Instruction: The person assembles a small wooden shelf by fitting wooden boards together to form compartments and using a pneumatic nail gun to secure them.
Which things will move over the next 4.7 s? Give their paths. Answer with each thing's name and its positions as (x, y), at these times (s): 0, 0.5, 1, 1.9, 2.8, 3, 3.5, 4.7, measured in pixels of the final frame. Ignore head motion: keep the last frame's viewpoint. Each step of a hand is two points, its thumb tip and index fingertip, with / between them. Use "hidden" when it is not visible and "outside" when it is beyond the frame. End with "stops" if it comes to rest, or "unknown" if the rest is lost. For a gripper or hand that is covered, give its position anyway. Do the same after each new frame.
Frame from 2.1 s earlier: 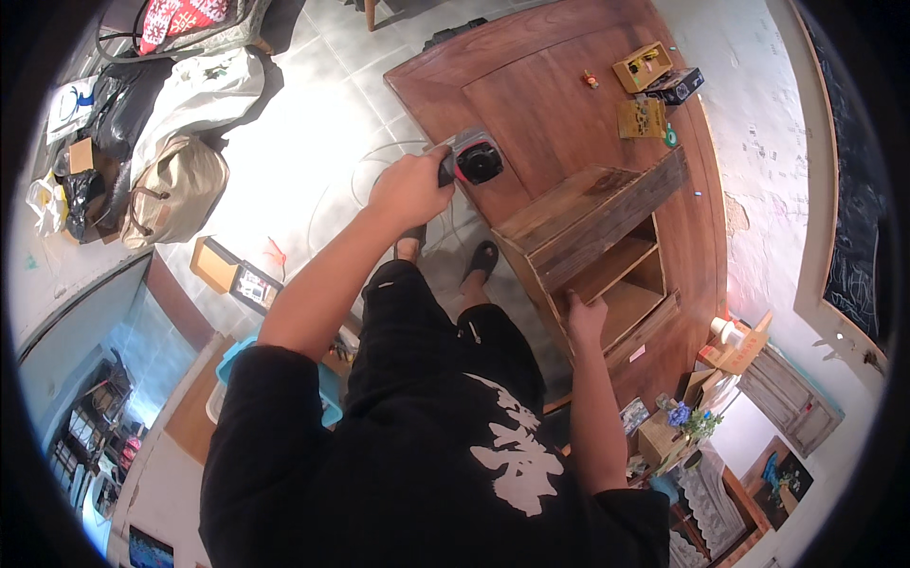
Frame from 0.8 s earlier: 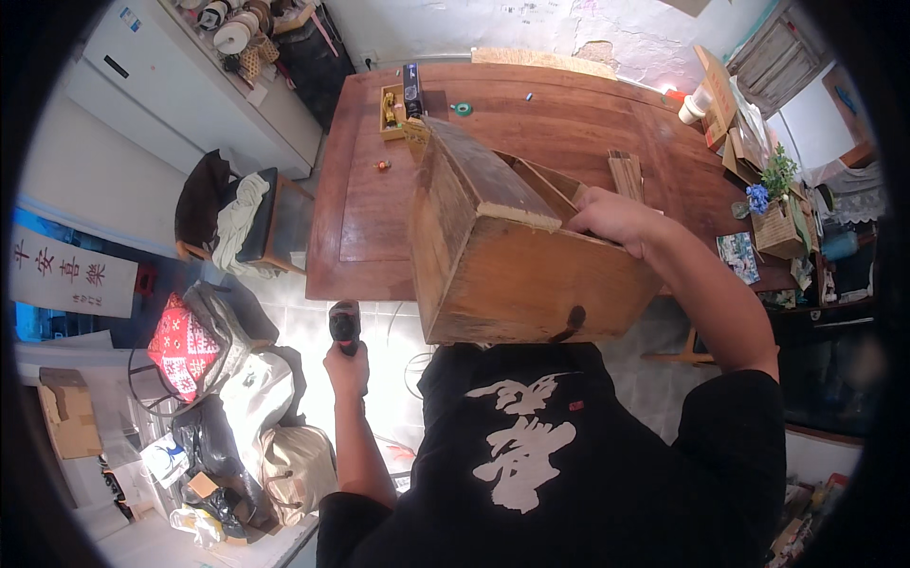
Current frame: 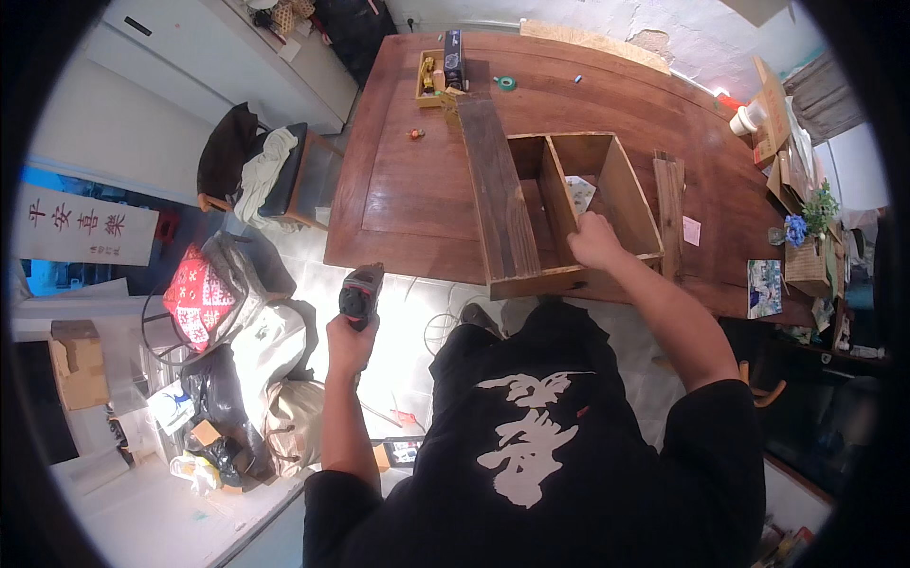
small wooden shelf with compartments: (552, 206) (503, 193) (486, 174) (514, 169) stops
pneumatic nail gun: (360, 298) (358, 319) (390, 313) (491, 266) (493, 277) (490, 276) (491, 279) (482, 277)
left hand: (374, 318)/(366, 325) (375, 339)/(369, 348) (412, 335)/(405, 338) (499, 292)/(495, 292) (502, 306)/(502, 304) (500, 305)/(499, 302) (500, 307)/(498, 304) (492, 307)/(490, 305)
right hand: (573, 237)/(580, 237) (544, 224)/(546, 221) (534, 184)/(529, 180) (607, 244)/(612, 221) (606, 254)/(611, 233) (606, 254)/(612, 232) unknown

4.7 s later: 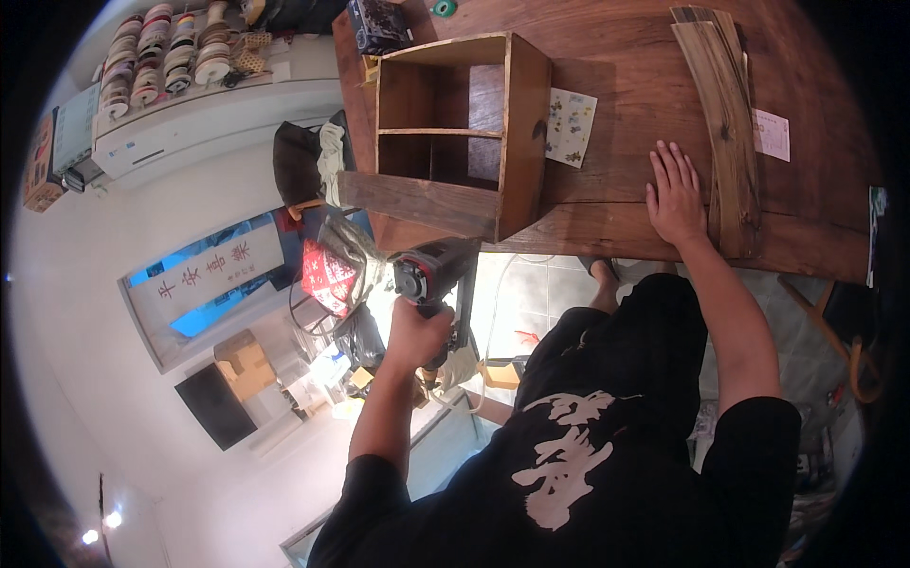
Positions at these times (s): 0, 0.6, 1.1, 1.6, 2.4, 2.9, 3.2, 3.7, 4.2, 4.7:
pneumatic nail gun: (434, 284) (436, 283) (436, 283) (426, 280) (429, 280) (420, 276) (423, 278) (423, 278) (416, 274) (416, 273)
left hand: (446, 313)/(446, 310) (447, 314)/(446, 307) (447, 315)/(448, 304) (441, 310)/(439, 305) (439, 310)/(441, 304) (433, 305)/(432, 302) (434, 305)/(434, 302) (434, 305)/(434, 301) (426, 303)/(427, 295) (426, 301)/(428, 288)

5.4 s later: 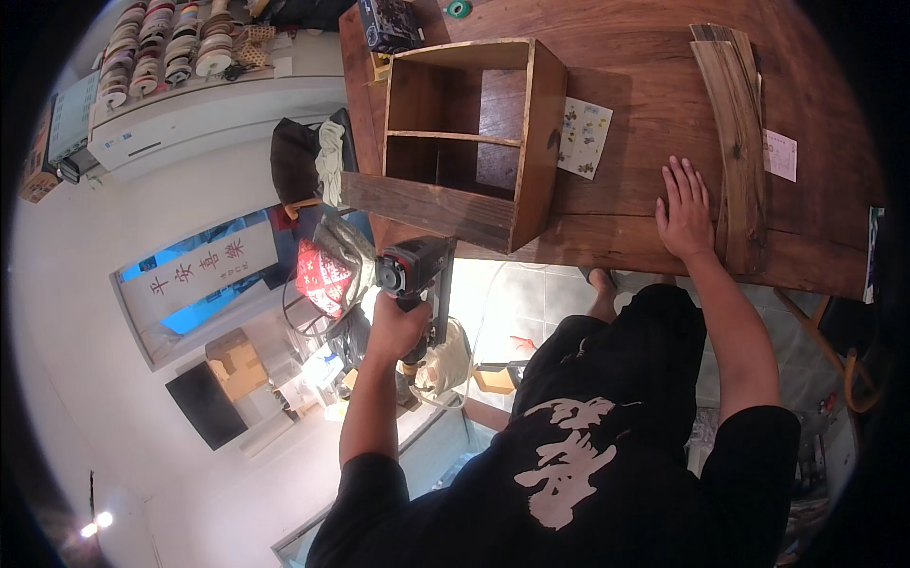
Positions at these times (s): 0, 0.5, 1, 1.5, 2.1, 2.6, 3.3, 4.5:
pneumatic nail gun: (414, 278) (416, 278) (413, 276) (414, 276) (404, 273) (405, 273) (405, 273) (397, 304)
left hand: (425, 307)/(429, 290) (426, 308)/(427, 294) (423, 304)/(424, 295) (422, 304)/(426, 290) (415, 299)/(413, 294) (414, 299)/(415, 295) (414, 300)/(414, 294) (420, 314)/(419, 314)

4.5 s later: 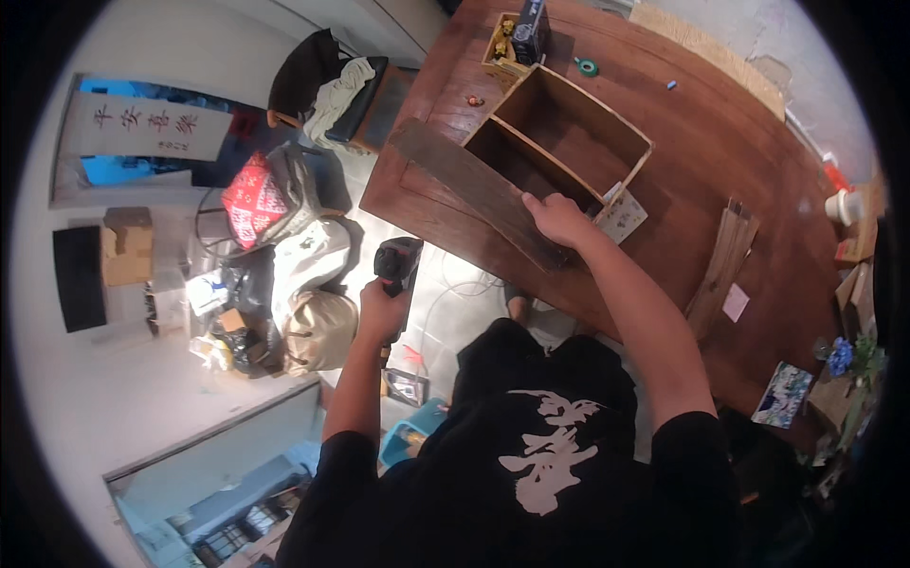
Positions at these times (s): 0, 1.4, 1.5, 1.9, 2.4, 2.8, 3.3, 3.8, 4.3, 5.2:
small wooden shelf with compartments: (540, 168) (517, 203) (507, 205) (489, 199) (539, 197) (598, 201) (600, 199) (606, 199) (606, 198) (568, 236)
pneumatic nail gun: (397, 270) (386, 268) (387, 269) (385, 269) (411, 252) (419, 211) (415, 201) (414, 209) stops
left hand: (405, 290)/(398, 289) (397, 289)/(395, 285) (397, 290)/(395, 285) (395, 290)/(393, 286) (421, 270)/(411, 247) (443, 224)/(417, 199) (438, 209)/(412, 189) (571, 205)/(564, 161) (566, 211)/(561, 166) (489, 270)/(527, 243)
right hand: (533, 196)/(546, 202) (597, 172)/(581, 203) (593, 173)/(576, 203) (587, 168)/(565, 209) (605, 194)/(607, 247) (606, 235)/(624, 258) (601, 240)/(616, 260) (595, 244)/(607, 264) (594, 249)/(606, 268) (662, 229)/(631, 235)

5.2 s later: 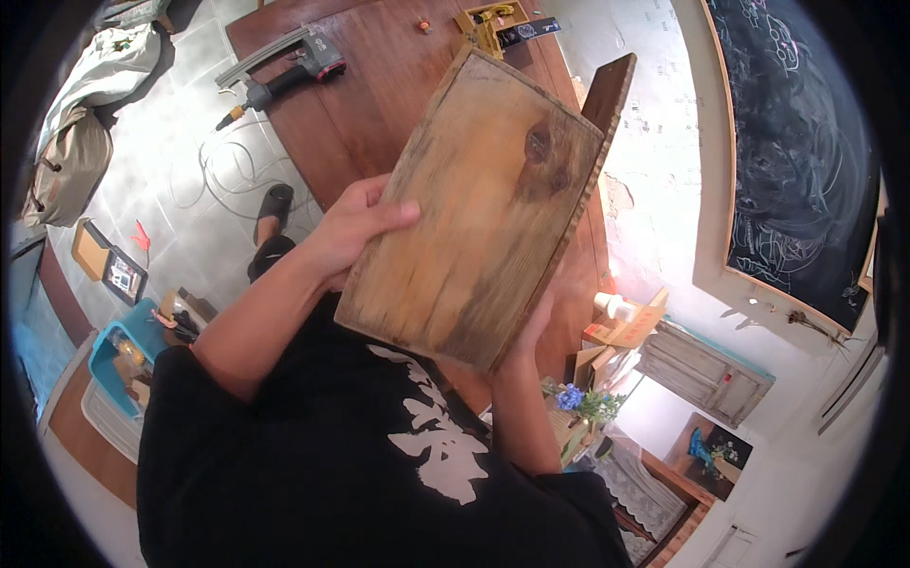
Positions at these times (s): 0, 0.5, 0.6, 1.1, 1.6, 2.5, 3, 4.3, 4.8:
small wooden shelf with compartments: (476, 213) (486, 271) (490, 276) (500, 305) (496, 319) (478, 300) (500, 308) (491, 292) (483, 291)
left hand: (409, 202)/(436, 193) (388, 298)/(424, 241) (387, 303)/(426, 241) (365, 304)/(424, 226) (366, 300)/(428, 231) (375, 296)/(432, 239) (404, 314)/(445, 252) (388, 292)/(431, 245) (367, 288)/(423, 231)
right hand: (564, 261)/(510, 241) (547, 373)/(525, 290) (550, 383)/(528, 291) (546, 426)/(542, 306) (567, 433)/(548, 314) (552, 430)/(608, 375) (546, 410)/(559, 408) (544, 408)/(545, 409) (532, 412)/(530, 414)

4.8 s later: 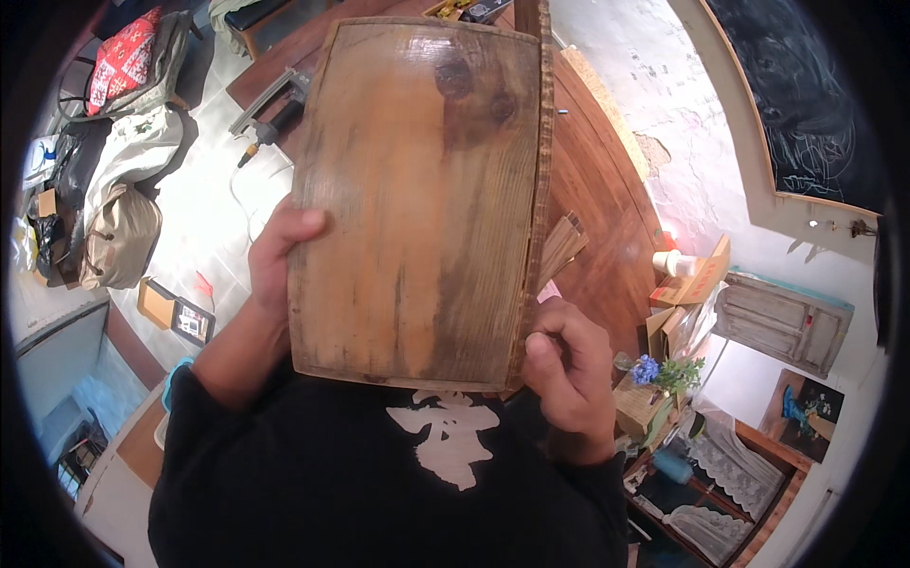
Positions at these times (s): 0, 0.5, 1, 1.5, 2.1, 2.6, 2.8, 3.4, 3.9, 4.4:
small wooden shelf with compartments: (421, 202) (442, 212) (470, 209) (478, 197) (493, 174) (497, 174) (499, 171) (547, 141) (484, 185) (354, 129)
left hand: (309, 211)/(369, 172) (330, 233)/(385, 185) (370, 273)/(398, 210) (408, 205)/(406, 179) (495, 194)/(481, 151) (489, 199)/(485, 155) (475, 192)/(465, 148) (412, 79)/(459, 113) (389, 100)/(410, 115) (295, 147)/(314, 154)
right hand: (526, 339)/(529, 343) (609, 262)/(583, 184) (591, 269)/(572, 204) (587, 201)/(540, 159) (587, 128)/(547, 108) (586, 141)/(554, 131) (584, 137)/(545, 124) (469, 262)/(518, 201) (385, 235)/(397, 198) (364, 217)/(362, 204)

